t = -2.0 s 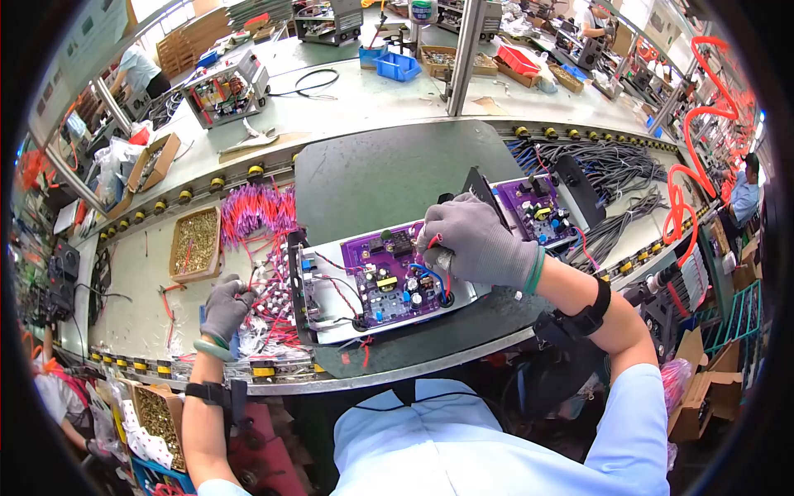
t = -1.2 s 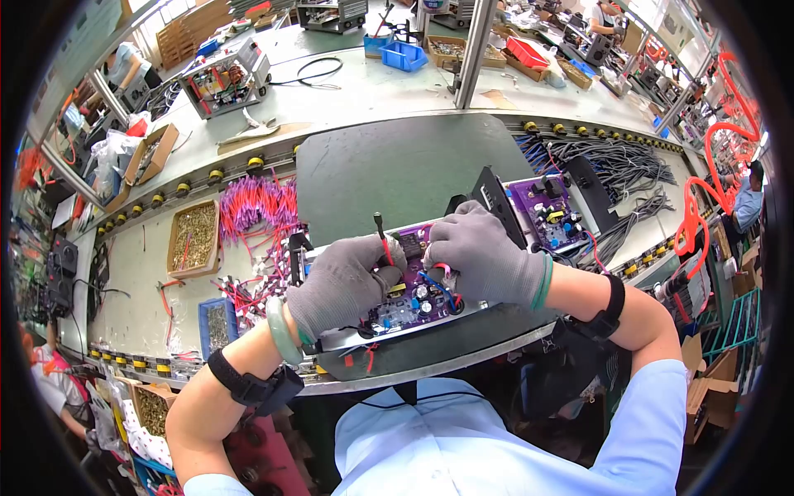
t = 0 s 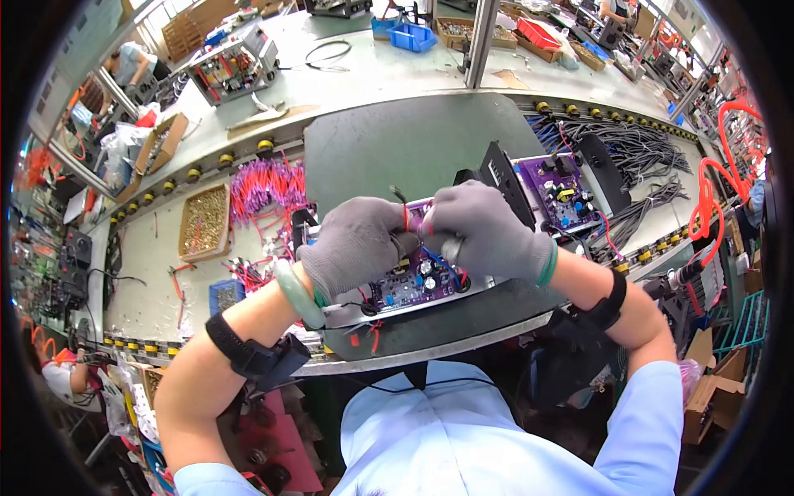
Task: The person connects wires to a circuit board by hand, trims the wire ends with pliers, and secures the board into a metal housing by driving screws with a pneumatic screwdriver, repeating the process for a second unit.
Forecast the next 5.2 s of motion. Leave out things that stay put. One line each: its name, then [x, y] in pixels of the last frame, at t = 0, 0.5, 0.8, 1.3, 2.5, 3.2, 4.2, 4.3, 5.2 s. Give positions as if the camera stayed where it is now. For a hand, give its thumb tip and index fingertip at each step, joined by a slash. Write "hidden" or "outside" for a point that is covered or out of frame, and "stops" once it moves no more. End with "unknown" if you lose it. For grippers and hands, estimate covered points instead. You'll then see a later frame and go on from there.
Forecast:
short red wire with black end: [406, 217] [405, 216] [404, 213] [402, 216] [406, 217] [412, 223] [469, 213] [476, 214] [441, 212]
left hand: [404, 245]/[400, 240] [421, 240]/[417, 234] [421, 240]/[415, 231] [420, 239]/[414, 236] [419, 241]/[414, 233] [422, 235]/[414, 230] [478, 237]/[475, 233] [483, 234]/[476, 234] [440, 217]/[428, 217]
right hand: [435, 242]/[435, 233] [441, 226]/[442, 216] [440, 224]/[443, 213] [441, 226]/[444, 214] [437, 222]/[440, 214] [435, 226]/[434, 213] [487, 223]/[488, 212] [495, 228]/[500, 216] [485, 218]/[480, 187]

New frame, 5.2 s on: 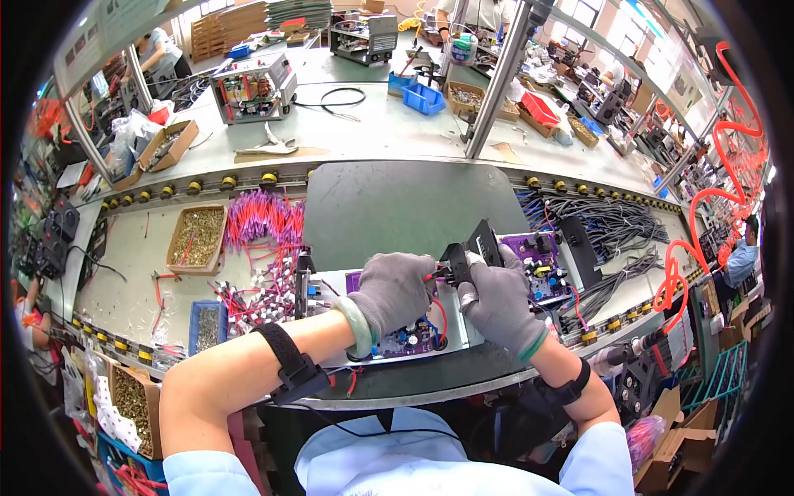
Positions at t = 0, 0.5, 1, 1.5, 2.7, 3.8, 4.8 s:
metal housing with purple circuit board: [397, 317] [400, 313] [396, 320] [403, 315] [405, 309] [360, 304] [229, 305]
metal housing with purple circuit board: [540, 268] [540, 268] [540, 268] [540, 268] [540, 268] [508, 274] [400, 285]
dark green work pallet: [416, 258] [416, 258] [416, 258] [416, 258] [416, 258] [426, 255] [344, 250]
left hand: [431, 281]/[420, 279] [431, 285]/[424, 281] [437, 291]/[433, 279] [435, 274]/[427, 274] [433, 287]/[426, 282] [481, 302]/[463, 282] [334, 302]/[336, 239]
right hand: [469, 286]/[469, 258] [471, 288]/[469, 258] [471, 287]/[471, 259] [466, 287]/[473, 262] [465, 293]/[474, 257] [551, 272]/[563, 273] [441, 243]/[438, 242]

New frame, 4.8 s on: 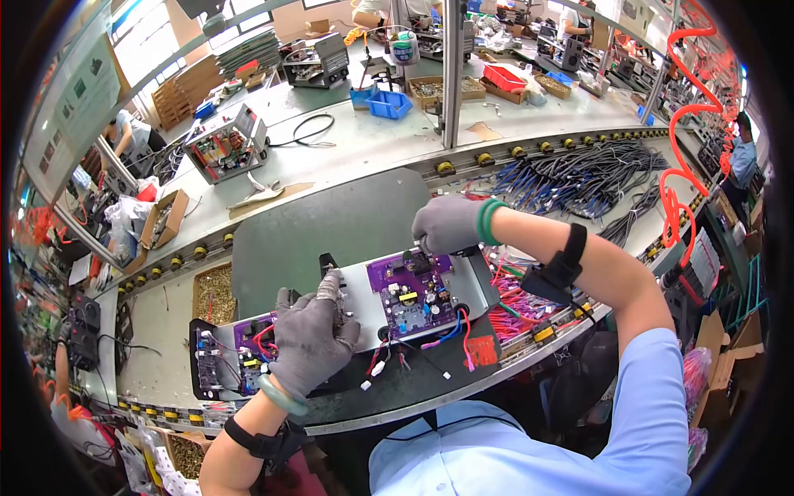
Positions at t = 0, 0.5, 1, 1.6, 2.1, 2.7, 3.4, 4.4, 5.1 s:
left hand: [347, 327]/[333, 270] [346, 324]/[335, 270] [348, 324]/[336, 269] [348, 322]/[339, 268] [434, 320]/[430, 293] [427, 294]/[430, 277] [345, 276]/[330, 237] [333, 296]/[308, 270] [340, 299]/[318, 280]
right hand: [433, 244]/[432, 243] [435, 244]/[444, 239] [437, 244]/[448, 239] [429, 252]/[438, 250] [447, 317]/[443, 313] [445, 287]/[452, 284] [449, 283]/[450, 285] [448, 289]/[443, 286] [459, 293]/[442, 289]

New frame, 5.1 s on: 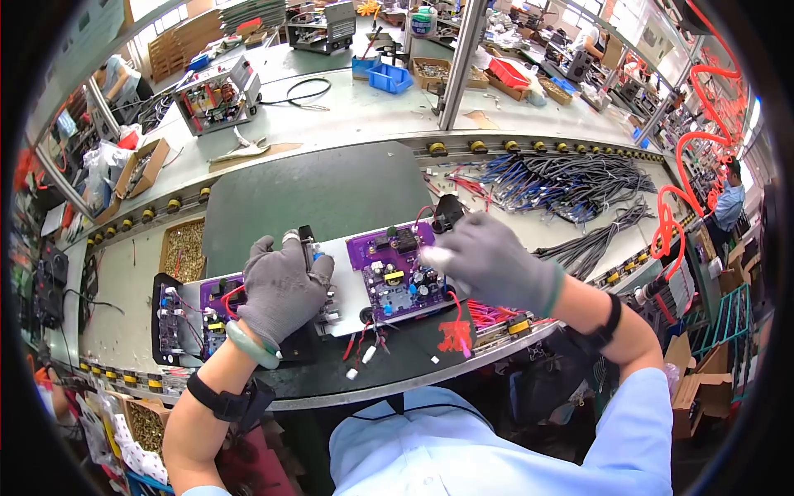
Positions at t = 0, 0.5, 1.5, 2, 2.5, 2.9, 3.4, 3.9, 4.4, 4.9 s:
left hand: [321, 264]/[299, 241] [448, 265]/[446, 258] [345, 291]/[338, 262] [367, 291]/[359, 253] unknown
right hand: [452, 270]/[435, 264] [443, 262]/[445, 255] [444, 252]/[438, 255] [428, 262]/[426, 255] unknown

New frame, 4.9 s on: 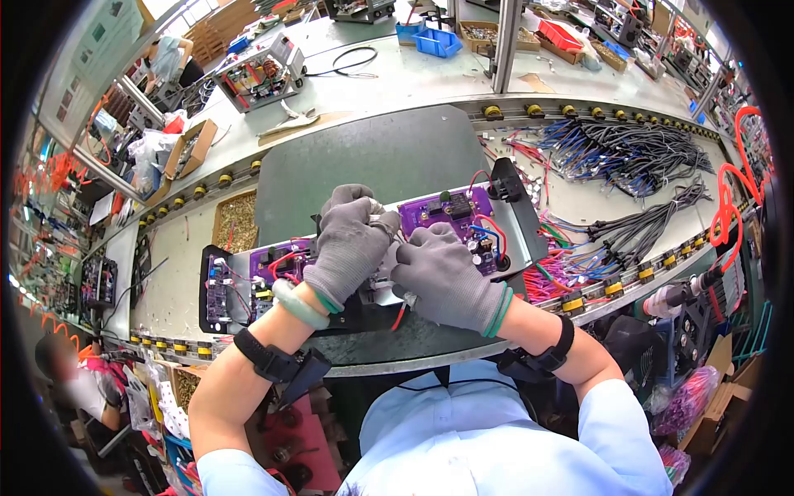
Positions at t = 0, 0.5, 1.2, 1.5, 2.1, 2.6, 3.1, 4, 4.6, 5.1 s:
left hand: [388, 218]/[376, 220] [394, 208]/[382, 217] [395, 213]/[385, 222] [390, 246]/[379, 241] [375, 250]/[380, 233] [355, 239]/[345, 233] [357, 237]/[351, 236] [361, 230]/[347, 222] [364, 258]/[352, 243] [374, 258]/[357, 255]
right hand: [406, 286]/[402, 278] [395, 285]/[400, 278] [393, 288]/[398, 276] [392, 273]/[399, 263] [391, 248]/[396, 246] [396, 239]/[397, 237] [391, 240]/[393, 236] [384, 240]/[379, 237] [374, 240]/[382, 249] [548, 180]/[546, 178]

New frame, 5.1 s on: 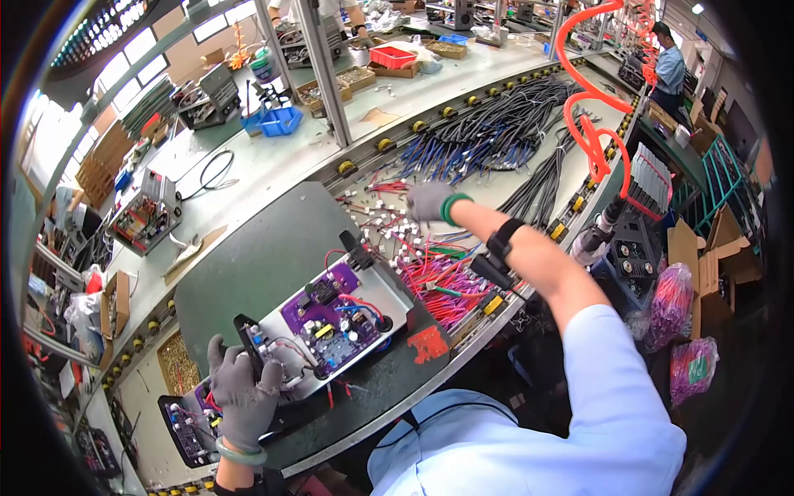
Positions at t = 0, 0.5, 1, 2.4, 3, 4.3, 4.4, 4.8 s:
thin wire with white connectors: hidden [411, 221] [291, 269] [317, 290] [300, 299] [269, 334] [268, 334] [283, 337]
left hand: [269, 367]/[259, 369] [235, 358]/[220, 330] [286, 277]/[296, 266] [303, 323]/[298, 324] [262, 304]/[266, 307] [255, 351]/[251, 352] stops
right hand: [409, 213]/[409, 209] [416, 226]/[410, 222] [309, 272]/[298, 258] [340, 286]/[337, 277] [338, 287]/[338, 280] [271, 324]/[270, 322] [269, 327]/[268, 324] [367, 403]/[358, 396]

